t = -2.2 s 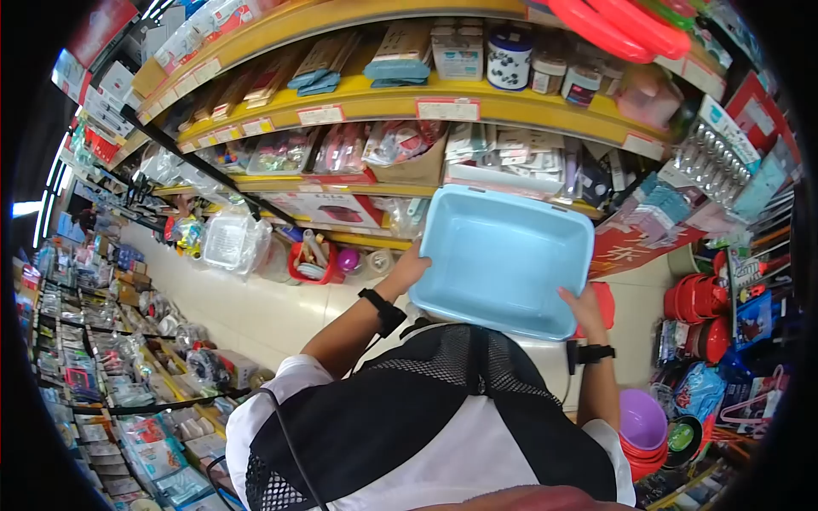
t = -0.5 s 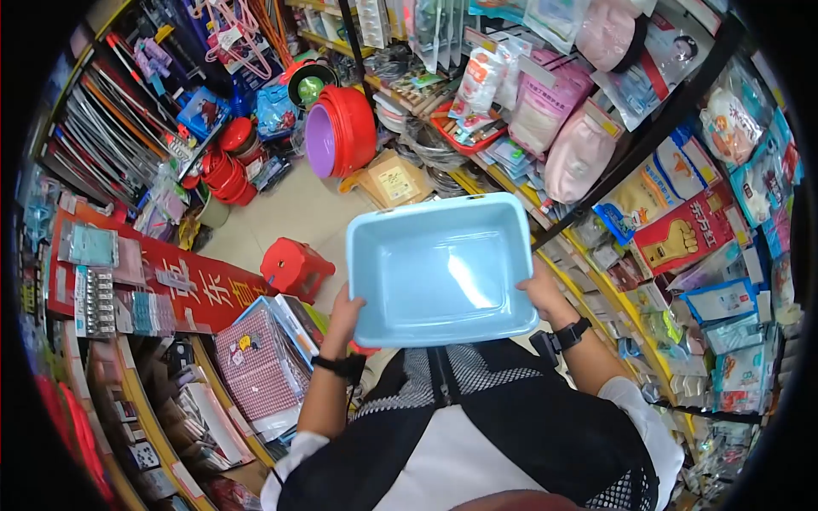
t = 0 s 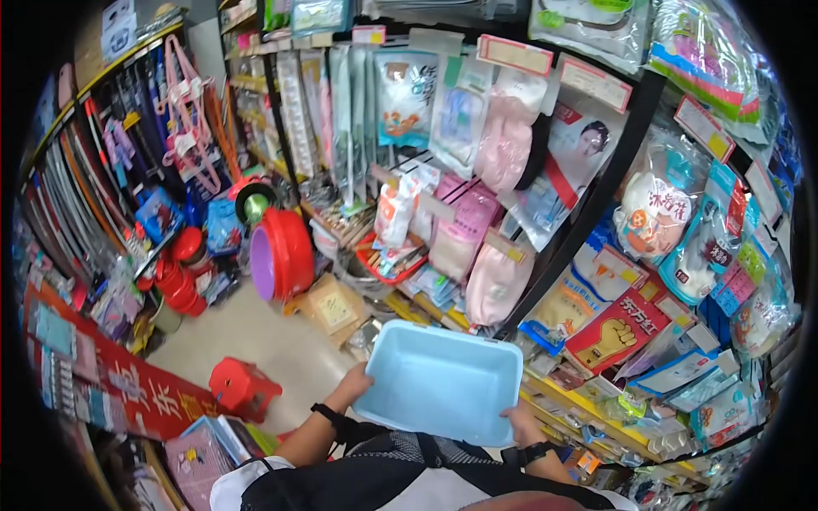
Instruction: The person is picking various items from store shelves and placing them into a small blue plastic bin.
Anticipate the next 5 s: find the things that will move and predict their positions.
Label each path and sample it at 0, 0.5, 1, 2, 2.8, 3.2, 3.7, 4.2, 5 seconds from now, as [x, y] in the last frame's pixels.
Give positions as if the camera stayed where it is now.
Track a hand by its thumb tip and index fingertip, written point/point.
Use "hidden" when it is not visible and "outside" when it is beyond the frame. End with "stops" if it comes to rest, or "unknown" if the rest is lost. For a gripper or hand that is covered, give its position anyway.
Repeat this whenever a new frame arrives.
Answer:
light blue plastic bin: [440, 383] [434, 350] [435, 363] [465, 353] [472, 347] [440, 348] [455, 352] [428, 329] [419, 311]
pale pink sleeve covers on card: [497, 280] [497, 280] [497, 280] [493, 266] [489, 266] [485, 280] [494, 287] [448, 353] [419, 360]
left hand: [370, 384]/[373, 370] [376, 320]/[389, 309] [429, 271]/[432, 256] [506, 214]/[506, 208] [494, 233]/[500, 230] [497, 244]/[501, 243] [493, 287]/[509, 279] [385, 277]/[395, 277] [397, 258]/[408, 255]
right hand: [501, 415]/[504, 393] [473, 406]/[485, 392] [425, 441]/[441, 429] [467, 433]/[478, 421] [504, 419]/[508, 401] [498, 400]/[493, 381] [504, 405]/[501, 388] [475, 387]/[479, 369] [425, 389]/[439, 374]

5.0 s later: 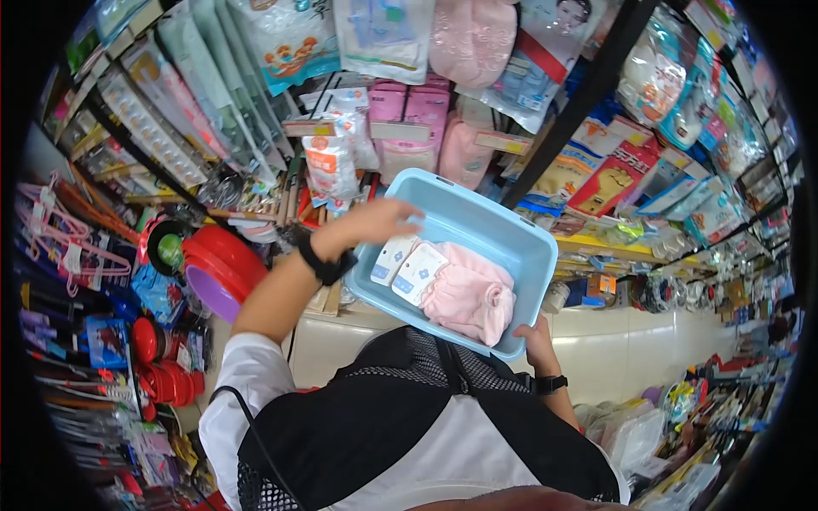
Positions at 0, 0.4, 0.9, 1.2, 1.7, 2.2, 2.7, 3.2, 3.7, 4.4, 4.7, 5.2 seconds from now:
light blue plastic bin: [454, 262] [495, 265] [531, 267] [539, 264] [507, 280] [478, 290] [447, 277] [487, 291] [525, 288] [527, 283] [536, 285] [526, 281]
pale pink sleeve covers on card: [459, 294] [492, 296] [526, 296] [535, 293] [510, 302] [482, 302] hidden hidden hidden hidden hidden hidden
pale pink sleeve covers on card: [441, 258] [487, 255] [523, 259] [532, 255] [497, 271] [421, 285] hidden hidden hidden hidden hidden hidden
pink sleeve covers with blue cartoon patch: [465, 153] [476, 156] [487, 159] [482, 160] [521, 188] [527, 227] [447, 304] [478, 310] [521, 307] [535, 305] [542, 304] [529, 311]
pink sleeve covers with white flower: hidden hidden hidden hidden hidden [472, 151] [472, 151] [470, 156] [487, 163] [504, 190] [547, 213] [538, 293]
left hand: [415, 233]/[417, 219] [485, 126]/[472, 98] [490, 113]/[469, 94] [474, 132]/[468, 121] [499, 171]/[497, 170] [413, 235]/[403, 204] [366, 264]/[365, 243] [477, 139]/[464, 109] [484, 113]/[476, 110] [499, 173]/[502, 173] [546, 219]/[547, 209] [497, 295]/[490, 278]
right hand: [516, 332]/[514, 309] [542, 342]/[542, 322] [579, 334]/[577, 317] [593, 320]/[589, 303] [576, 303]/[566, 290] [547, 307]/[538, 293] [519, 326]/[513, 307] [528, 365]/[529, 345] [567, 357]/[564, 339] [589, 319]/[584, 306] [594, 323]/[590, 309] [584, 316]/[578, 302]

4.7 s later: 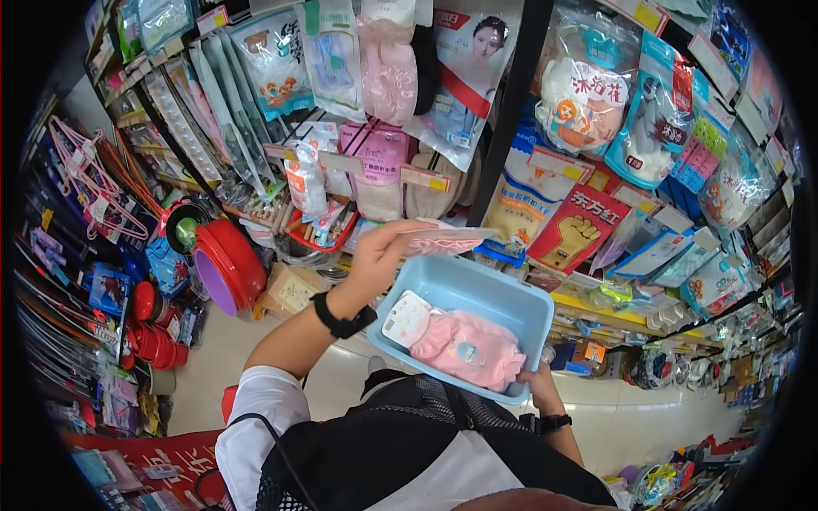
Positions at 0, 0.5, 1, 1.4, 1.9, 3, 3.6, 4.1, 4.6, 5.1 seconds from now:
light blue plastic bin: [461, 324] [449, 317] [405, 299] [357, 283] [336, 273] [327, 267] [339, 280] [396, 306] [439, 331] [459, 316]
pink sleeve covers with blue cartoon patch: [459, 344] [441, 346] [422, 347] [363, 334] [329, 322] hidden hidden hidden [428, 353] [447, 334]
pink sleeve covers with white flower: [444, 240] [456, 331] [418, 313] [378, 300] [360, 290] [358, 328] [345, 299] [382, 298] [367, 266] [429, 229]
left hand: [407, 236]/[419, 229] [395, 316]/[394, 299] [346, 293]/[345, 294] [298, 270]/[298, 276] [279, 248]/[286, 238] [248, 233]/[263, 231] [269, 226]/[275, 224] [304, 205]/[308, 203] [341, 223]/[342, 215] [416, 179]/[417, 175]
right hand: [520, 379]/[519, 363] [508, 368]/[506, 352] [469, 353]/[465, 337] [401, 346]/[404, 323] [359, 349]/[371, 327] [347, 338]/[361, 324] [357, 359]/[370, 339] [419, 389]/[431, 368] [484, 401]/[485, 388] [489, 391]/[494, 377]

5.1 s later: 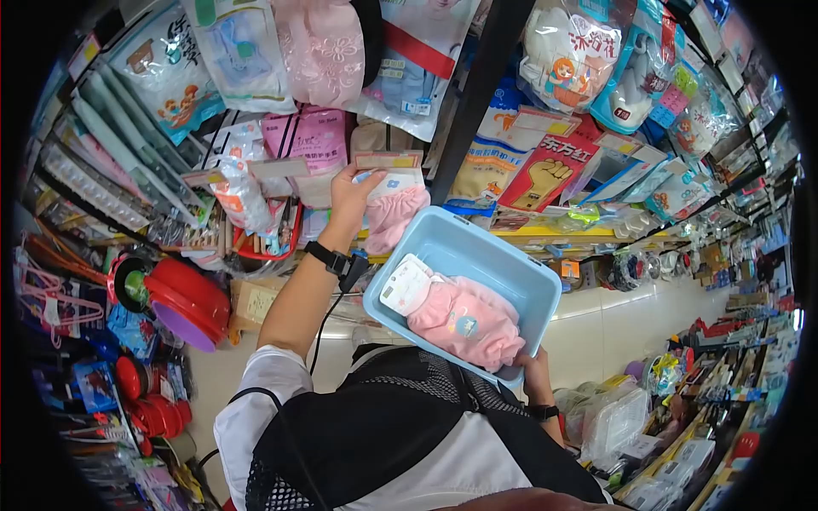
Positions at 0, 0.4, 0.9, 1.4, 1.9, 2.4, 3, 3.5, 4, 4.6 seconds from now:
light blue plastic bin: [464, 295] [452, 297] [441, 303] [444, 299] [460, 294] [453, 303] [420, 284] [421, 285] [443, 297] [445, 298]
pink sleeve covers with blue cartoon patch: [458, 317] [450, 321] [441, 328] [443, 318] [452, 306] [445, 320] [422, 307] [408, 299] [353, 245] [405, 204]
pink sleeve covers with white flower: [394, 207] [402, 190] [394, 196] [381, 171] [384, 162] stops
left hand: [382, 171]/[380, 164] [375, 163]/[383, 144] [378, 135]/[382, 122] [374, 135]/[371, 120] [391, 298]/[387, 272] [395, 344]/[386, 339] [359, 306]/[360, 285] [328, 215]/[337, 213] [278, 184]/[278, 174] [381, 171]/[384, 164]
right hand: [518, 358]/[518, 343] [498, 369]/[501, 356] [475, 385]/[478, 373] [477, 383]/[482, 368] [523, 351]/[518, 330] [523, 341]/[515, 327] [485, 340]/[481, 323] [462, 358]/[464, 342] [471, 374]/[476, 357] [480, 377]/[483, 361]

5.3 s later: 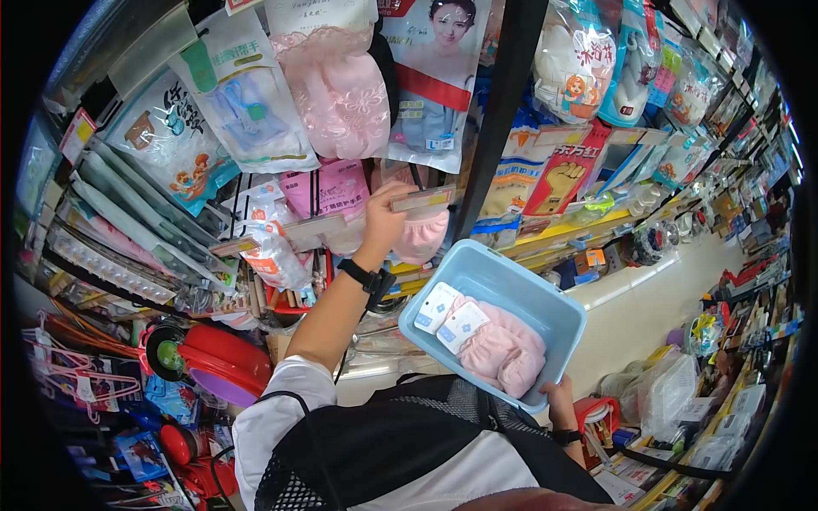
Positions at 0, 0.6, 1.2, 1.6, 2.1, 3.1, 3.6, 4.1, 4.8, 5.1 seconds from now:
light blue plastic bin: [493, 326] [495, 330] [501, 327] [511, 320] [531, 332] [544, 340] [523, 347] [493, 335] [469, 321] [473, 320]
pale pink sleeve covers on card: [492, 349] [494, 350] [497, 348] [510, 342] [542, 350] [551, 358] [527, 367] [489, 354] [453, 333] [420, 327]
pale pink sleeve covers on card: [483, 310] [486, 311] [492, 309] [498, 306] [515, 318] [521, 330] [502, 344] [464, 328] [428, 298] [377, 301]
pink sleeve covers with blue cartoon patch: [419, 230] [424, 232] [404, 213] [411, 206] stops
left hand: [402, 208]/[414, 188] [410, 184]/[414, 176] [389, 160]/[391, 151] [411, 266]/[408, 255] [505, 368]/[488, 339] [481, 363]/[470, 345] [459, 397]/[450, 379] [417, 369]/[404, 355] [369, 319]/[363, 318] [327, 303]/[325, 294]
right hand: [543, 388]/[542, 374] [540, 395]/[541, 381] [540, 397]/[542, 383] [563, 378]/[561, 363] [596, 355]/[586, 337] [608, 358]/[598, 343] [594, 358]/[584, 342] [569, 361]/[559, 344] [534, 373]/[531, 356] [533, 379]/[531, 361]

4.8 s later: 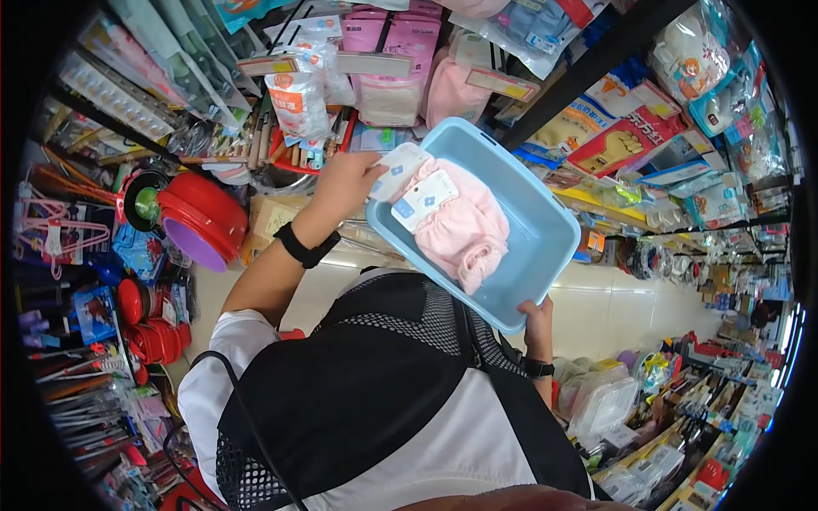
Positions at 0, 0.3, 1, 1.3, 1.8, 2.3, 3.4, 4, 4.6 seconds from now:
light blue plastic bin: [476, 224] [479, 225] [471, 224] [476, 232] [517, 266] [543, 260] [542, 261] [490, 240] [479, 242]
pale pink sleeve covers on card: [455, 230] [423, 211] [428, 216] [432, 224] [481, 246] [507, 243] [504, 244] [441, 233] [436, 237]
pale pink sleeve covers on card: [447, 180] [403, 151] [292, 114] [367, 156] [461, 123] [479, 121] [466, 103] stops
left hand: [384, 171]/[377, 169] [361, 117]/[361, 109] [116, 156]/[107, 136] [367, 138]/[383, 114] [459, 96]/[459, 84] [480, 84]/[485, 69] [491, 166]/[486, 154] [430, 205]/[454, 187] [452, 283]/[463, 261]
right hand: [522, 305]/[523, 287] [519, 311]/[522, 292] [515, 308]/[517, 290] [513, 319]/[516, 301] [531, 349]/[533, 336] [558, 342]/[561, 327] [555, 339]/[557, 328] [516, 323]/[520, 303] [522, 321]/[523, 301]

